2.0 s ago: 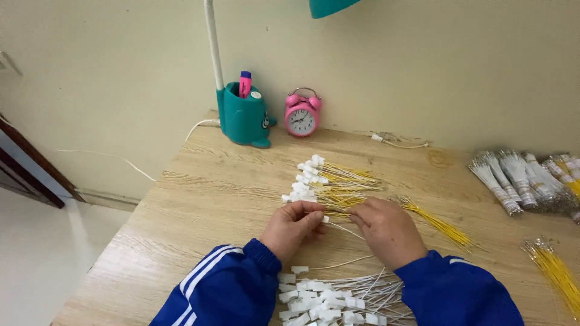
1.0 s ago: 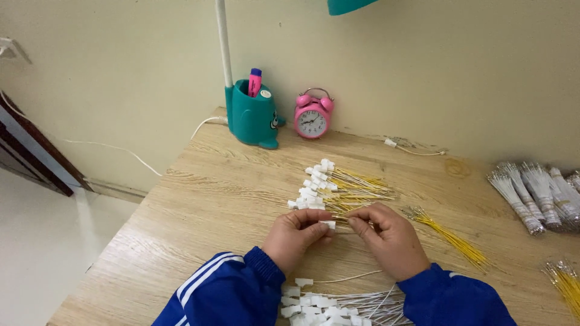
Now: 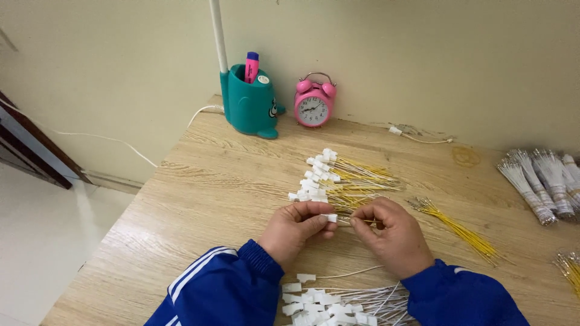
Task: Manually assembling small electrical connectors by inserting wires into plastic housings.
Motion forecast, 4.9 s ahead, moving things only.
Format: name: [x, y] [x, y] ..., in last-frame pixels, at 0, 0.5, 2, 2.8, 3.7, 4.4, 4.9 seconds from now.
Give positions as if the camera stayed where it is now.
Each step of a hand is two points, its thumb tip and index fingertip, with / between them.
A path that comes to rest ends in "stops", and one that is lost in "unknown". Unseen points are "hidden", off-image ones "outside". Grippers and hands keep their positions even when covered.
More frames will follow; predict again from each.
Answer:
white connector with white wire: [331, 218] [331, 219] [335, 222] [334, 221] [322, 203] hidden hidden
white connector with white wire: [306, 278] [306, 278] [306, 278] [306, 278] [306, 278] [317, 249] [332, 220]
left hand: [327, 219]/[330, 210] [327, 219]/[331, 210] [330, 222]/[332, 213] [328, 221]/[332, 212] [321, 204]/[320, 200] [319, 203]/[321, 200] [333, 225]/[337, 217]
right hand: [354, 220]/[354, 222] [352, 221]/[352, 225] [349, 223]/[347, 224] [349, 221]/[351, 224] [329, 271]/[336, 262] [340, 252]/[353, 251] [359, 228]/[367, 229]

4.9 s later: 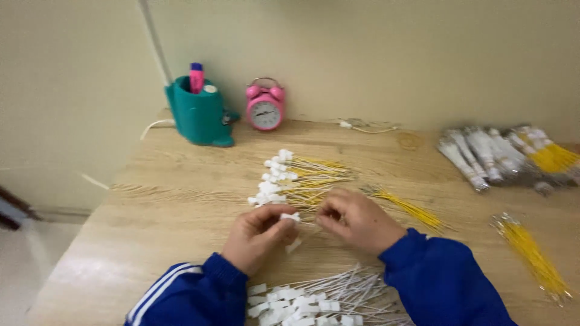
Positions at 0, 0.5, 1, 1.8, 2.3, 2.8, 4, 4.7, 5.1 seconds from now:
white connector with white wire: [291, 217] [301, 226] [314, 251] [291, 218] [288, 215] [291, 216] [298, 222] [299, 223] [295, 220]
yellow wire with metal terminals: hidden hidden hidden [352, 197] [303, 247] [320, 264] [311, 217] stops
left hand: [292, 222]/[295, 213] [297, 225]/[301, 217] [312, 246]/[318, 244] [285, 212]/[290, 209] [279, 208]/[287, 203] [288, 213]/[292, 206] [294, 219]/[295, 214] [296, 219]/[297, 214] [291, 215]/[294, 213]
right hand: [316, 220]/[324, 220] [383, 203]/[383, 204] [384, 195]/[390, 199] [359, 197]/[354, 196] [308, 245]/[306, 248] [323, 264]/[322, 270] [309, 219]/[306, 217] [305, 219]/[304, 215] [312, 217]/[312, 215]

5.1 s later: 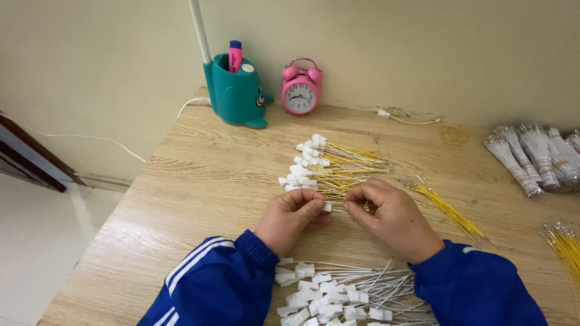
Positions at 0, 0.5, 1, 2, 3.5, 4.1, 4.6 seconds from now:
white connector with white wire: hidden hidden hidden [305, 267] [305, 267] [306, 264] [322, 208]
right hand: [347, 205]/[347, 203] [349, 203]/[354, 204] [349, 201]/[353, 203] [342, 205]/[344, 208] [336, 202]/[339, 200] [321, 263]/[326, 261] [358, 222]/[364, 224]

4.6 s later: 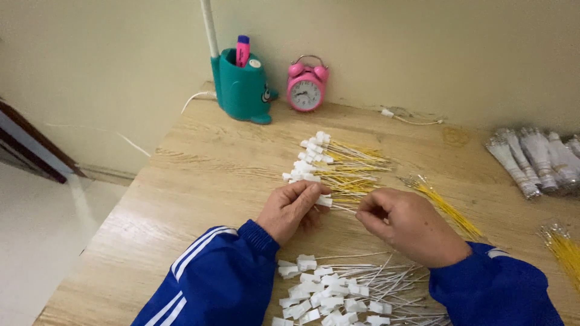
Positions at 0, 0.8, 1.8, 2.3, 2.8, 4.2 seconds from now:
yellow wire with metal terminals: hidden hidden [397, 168] [351, 199] [350, 203] [345, 202]
left hand: [317, 187]/[329, 193] [322, 203]/[330, 198] [326, 203]/[332, 197] stops
right hand: [359, 216]/[365, 218] [419, 188]/[421, 188] [403, 173]/[401, 171] [357, 199]/[354, 198] [351, 204]/[354, 203] [345, 202]/[348, 203]

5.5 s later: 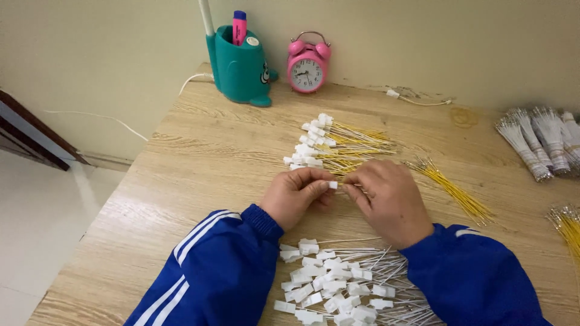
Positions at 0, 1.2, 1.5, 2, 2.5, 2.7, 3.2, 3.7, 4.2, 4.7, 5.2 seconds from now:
white connector with white wire: [307, 243] [335, 188] [331, 189] [330, 186] stops
yellow wire with metal terminals: hidden hidden hidden hidden hidden hidden [430, 163] [412, 143] [347, 182] stops
right hand: [344, 188]/[347, 184] [351, 202]/[361, 198] [355, 189]/[363, 188] [437, 169]/[439, 171] [425, 174]/[430, 179] [425, 171]/[431, 171] [434, 164]/[436, 175] [424, 150]/[417, 146] [349, 184]/[343, 179] [355, 179]/[347, 179] [352, 184]/[351, 184]

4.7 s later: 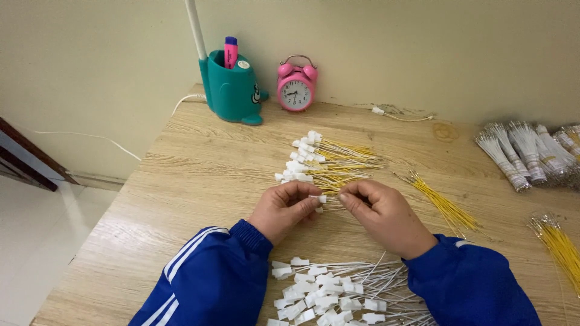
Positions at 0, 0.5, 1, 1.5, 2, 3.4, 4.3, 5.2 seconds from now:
white connector with white wire: [321, 198] [323, 200] [325, 202] [323, 202] [325, 205] [313, 210] hidden hidden
white connector with white wire: [299, 262] [299, 262] [299, 262] [299, 262] [299, 262] [299, 262] [319, 211] [318, 205]
left hand: [320, 201]/[320, 193] [320, 202]/[322, 193] [320, 205]/[322, 197] [321, 205]/[323, 194] [322, 209]/[323, 198] [298, 181]/[298, 174] [302, 182]/[317, 189] [314, 205]/[321, 199]
right hand: [344, 196]/[337, 196] [341, 201]/[341, 200] [339, 201]/[337, 201] [342, 204]/[343, 203] [338, 204]/[339, 208] [336, 241]/[337, 239] [346, 227]/[350, 225] [432, 164]/[430, 166]

